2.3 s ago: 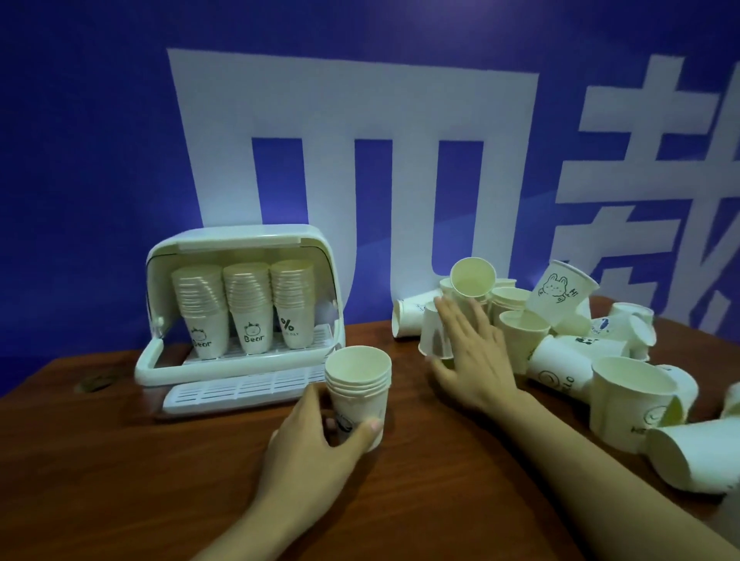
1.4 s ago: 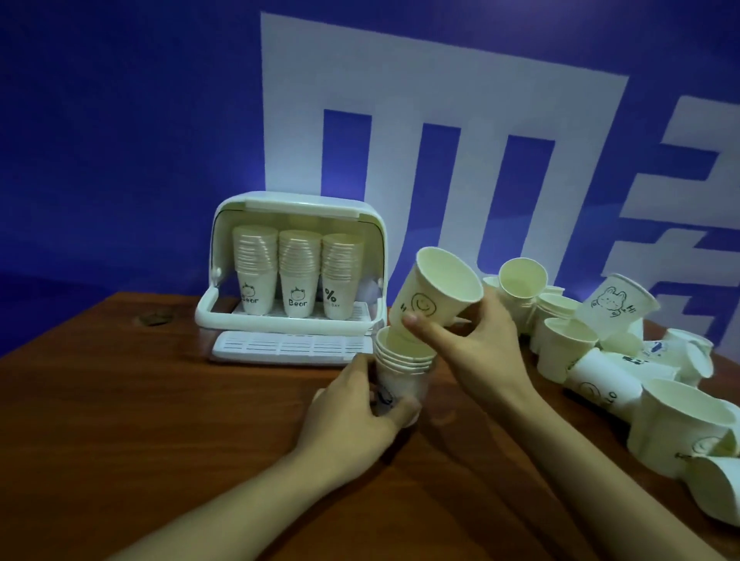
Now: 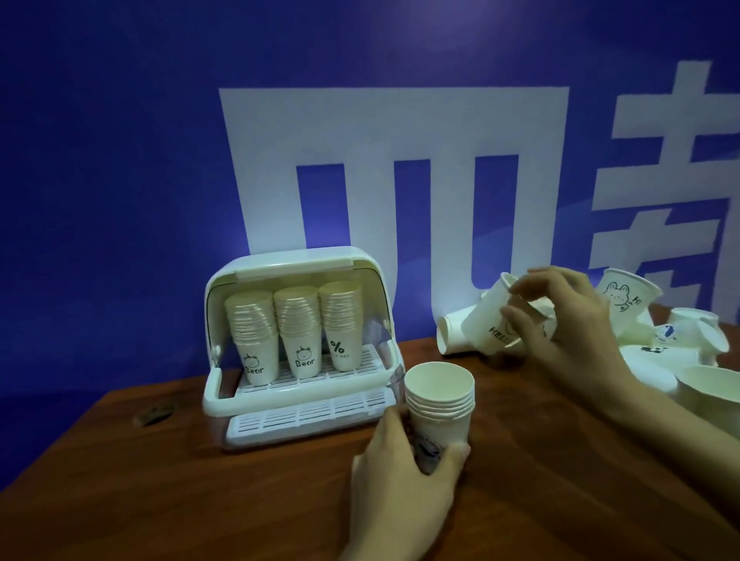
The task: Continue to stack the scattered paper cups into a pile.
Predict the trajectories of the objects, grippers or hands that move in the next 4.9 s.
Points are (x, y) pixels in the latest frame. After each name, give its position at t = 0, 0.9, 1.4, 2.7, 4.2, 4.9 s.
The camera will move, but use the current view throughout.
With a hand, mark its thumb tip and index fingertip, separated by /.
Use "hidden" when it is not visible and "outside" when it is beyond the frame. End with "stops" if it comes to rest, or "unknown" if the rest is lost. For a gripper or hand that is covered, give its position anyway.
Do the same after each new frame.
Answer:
stack of paper cups with whale logo: (439, 414) (457, 416) (458, 420) (459, 421) (502, 441) (502, 441)
paper cup with HELLO print: (497, 316) (459, 381) hidden hidden hidden hidden
white paper cup: hidden (504, 361) (501, 360) (515, 354) (500, 349) (471, 376)
paper cup with blue print: hidden hidden hidden (520, 333) (542, 302) (561, 321)
left hand: (467, 443)/(421, 415) (482, 457)/(449, 429) (485, 454)/(446, 422) (486, 454)/(448, 419) (516, 344)/(460, 392) (494, 384)/(421, 321)
right hand: (509, 308)/(512, 293) (465, 388)/(454, 341) (500, 354)/(476, 347) (499, 359)/(518, 335) (572, 315)/(544, 333) (580, 274)/(576, 298)

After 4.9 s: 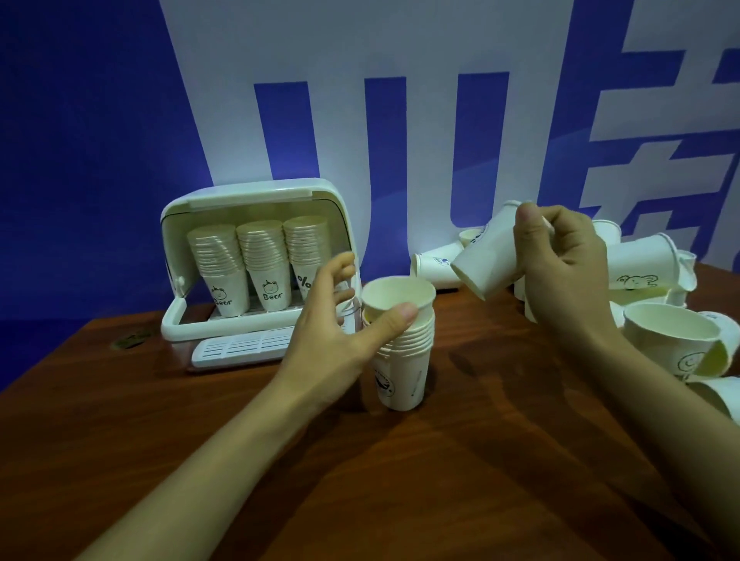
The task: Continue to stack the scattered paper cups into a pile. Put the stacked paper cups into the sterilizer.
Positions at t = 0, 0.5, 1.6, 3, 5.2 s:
stack of paper cups with whale logo: (401, 356) (420, 365) (424, 349) (427, 349) (219, 336)
paper cup with blue print: (499, 251) (439, 280) hidden hidden hidden
paper cup with HELLO smiley: (668, 340) (668, 340) (566, 315) hidden hidden
paper cup with HELLO smiley: (586, 318) (586, 318) hidden (553, 303) hidden
paper cup stack with percent logo: hidden hidden hidden outside (679, 410)
left hand: (412, 310)/(361, 251) (436, 367)/(413, 325) (439, 379)/(415, 336) (442, 384)/(423, 336) (275, 370)/(253, 361)
right hand: (523, 201)/(516, 226) (435, 256)/(446, 246) (579, 296)/(560, 266) (537, 326)/(572, 285) (659, 429)/(724, 416)

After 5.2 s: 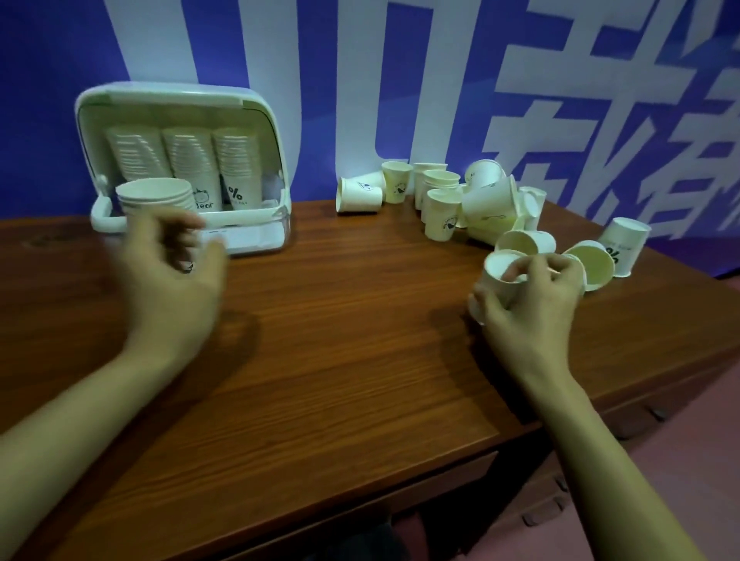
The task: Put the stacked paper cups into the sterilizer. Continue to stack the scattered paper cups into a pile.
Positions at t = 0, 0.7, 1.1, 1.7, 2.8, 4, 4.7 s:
paper cup stack with percent logo: (501, 285) (354, 270) (348, 269) (322, 268) (341, 261) (350, 263) (336, 261)
paper cup with whale logo: (563, 273) (518, 271) (490, 284) (330, 184) (341, 233) hidden hidden
nested white paper cups: (526, 244) (526, 244) (526, 244) (526, 244) (520, 247) (347, 181) (324, 200)
left hand: (219, 237)/(201, 225) (372, 271)/(336, 240) (363, 264)/(338, 242) (330, 271)/(307, 245) (355, 267)/(336, 241) (355, 267)/(341, 234) (348, 259)/(331, 231)
right hand: (476, 282)/(508, 272) (506, 267)/(514, 236) (471, 274)/(504, 284) (314, 203)/(334, 168) (464, 250)/(514, 210) (348, 196)/(368, 178) (339, 206)/(341, 188)

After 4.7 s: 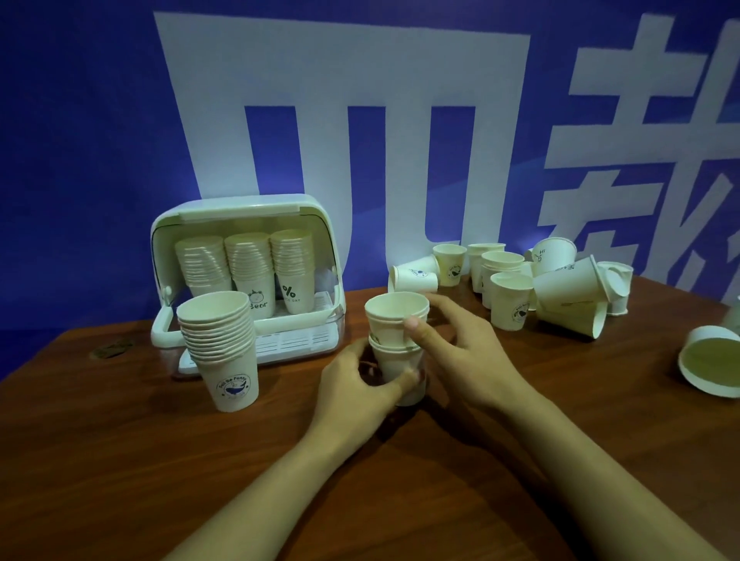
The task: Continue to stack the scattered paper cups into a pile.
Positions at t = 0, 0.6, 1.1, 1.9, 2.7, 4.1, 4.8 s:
paper cup stack with percent logo: (398, 364) (403, 356) (406, 354) (417, 363) (417, 352) stops
paper cup with rabbit drawing: (571, 285) (571, 285) (565, 285) (422, 306) (416, 322) hidden hidden
paper cup with small dark drawing: (511, 301) (511, 301) (511, 301) (511, 301) (511, 301) (458, 266) (416, 317)
left hand: (416, 369)/(393, 335) (418, 374)/(393, 336) (424, 371)/(398, 338) (435, 382)/(413, 337) (434, 378)/(414, 338) (432, 378)/(410, 341) (428, 380)/(412, 342)
right hand: (407, 315)/(406, 293) (413, 327)/(405, 309) (564, 308)/(580, 285) (438, 298)/(427, 289) (421, 324)/(411, 299) (474, 272)/(475, 263) (413, 319)/(425, 279)

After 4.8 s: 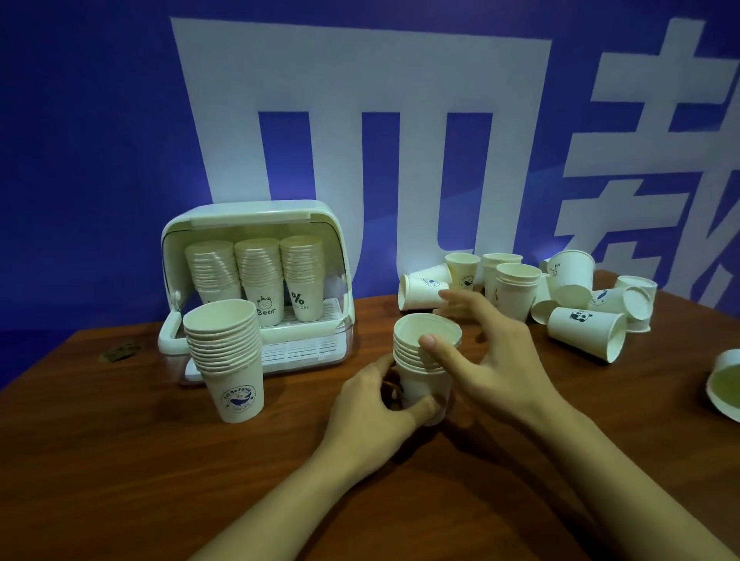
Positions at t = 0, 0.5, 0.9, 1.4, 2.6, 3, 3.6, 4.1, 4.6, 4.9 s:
paper cup stack with percent logo: (424, 369) (425, 369) (426, 368) (425, 369) (427, 369) (427, 369) (421, 367) (414, 356) stops
paper cup with panda print: (587, 332) (587, 332) (587, 332) (548, 336) (436, 305) (419, 325) (418, 333) hidden hidden hidden
paper cup with dark lettering: (518, 274) (518, 274) (518, 274) (518, 274) (518, 274) (518, 274) (518, 274) (512, 272) (492, 285) (488, 289)
white paper cup with double rim: (516, 296) (516, 296) (516, 296) (516, 296) (516, 296) (516, 296) (516, 296) (507, 296) (482, 314) (475, 320)
left hand: (438, 399)/(422, 358) (443, 396)/(423, 359) (444, 398)/(419, 355) (442, 396)/(417, 354) (443, 396)/(419, 357) (443, 394)/(419, 359) (444, 394)/(416, 356) (437, 384)/(405, 349) stops
right hand: (424, 336)/(437, 293) (425, 340)/(427, 320) (479, 305)/(469, 296) (551, 334)/(563, 324) (469, 292)/(471, 271) (434, 321)/(423, 305) (425, 328)/(414, 307) (502, 299)/(510, 266) (490, 301)/(500, 306) (468, 293)/(495, 307)

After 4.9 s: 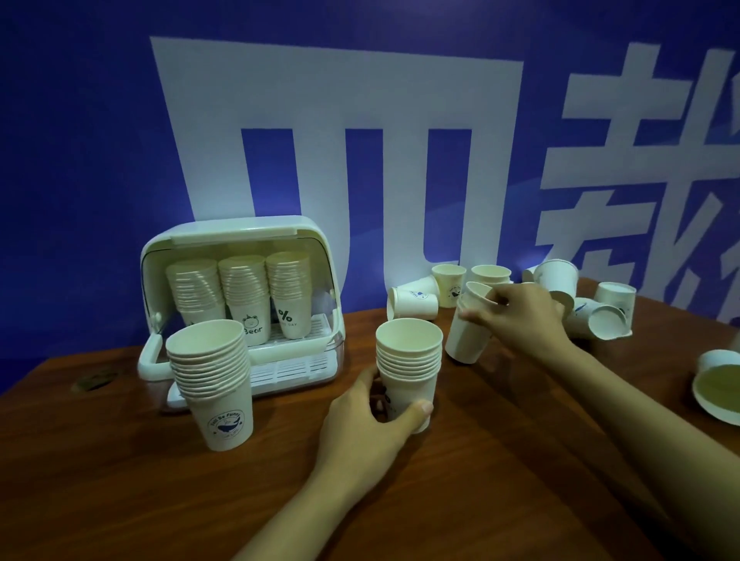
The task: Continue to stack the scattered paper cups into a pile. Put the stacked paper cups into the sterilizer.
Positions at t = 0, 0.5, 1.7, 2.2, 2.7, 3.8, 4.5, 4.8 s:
paper cup stack with percent logo: (409, 372) (410, 369) (413, 378) (408, 373) (396, 364) (411, 374) (407, 369) (398, 366)
paper cup with dark lettering: (478, 300) (465, 292) (409, 319) (403, 333) hidden hidden hidden hidden
white paper cup with double rim: (468, 332) (457, 352) (457, 352) (461, 347) (463, 343) (413, 297) (402, 330) hidden
left hand: (429, 401)/(397, 361) (431, 402)/(397, 361) (431, 409)/(402, 362) (433, 411)/(404, 369) (416, 398)/(380, 361) (430, 408)/(400, 370) (431, 400)/(385, 354) (374, 394)/(352, 352)
right hand: (458, 305)/(485, 317) (468, 282)/(468, 283) (415, 320)/(436, 261) (401, 338)/(402, 334) (459, 350)/(468, 342) (448, 282)/(446, 278) (413, 322)/(397, 324) (376, 386)/(406, 291)

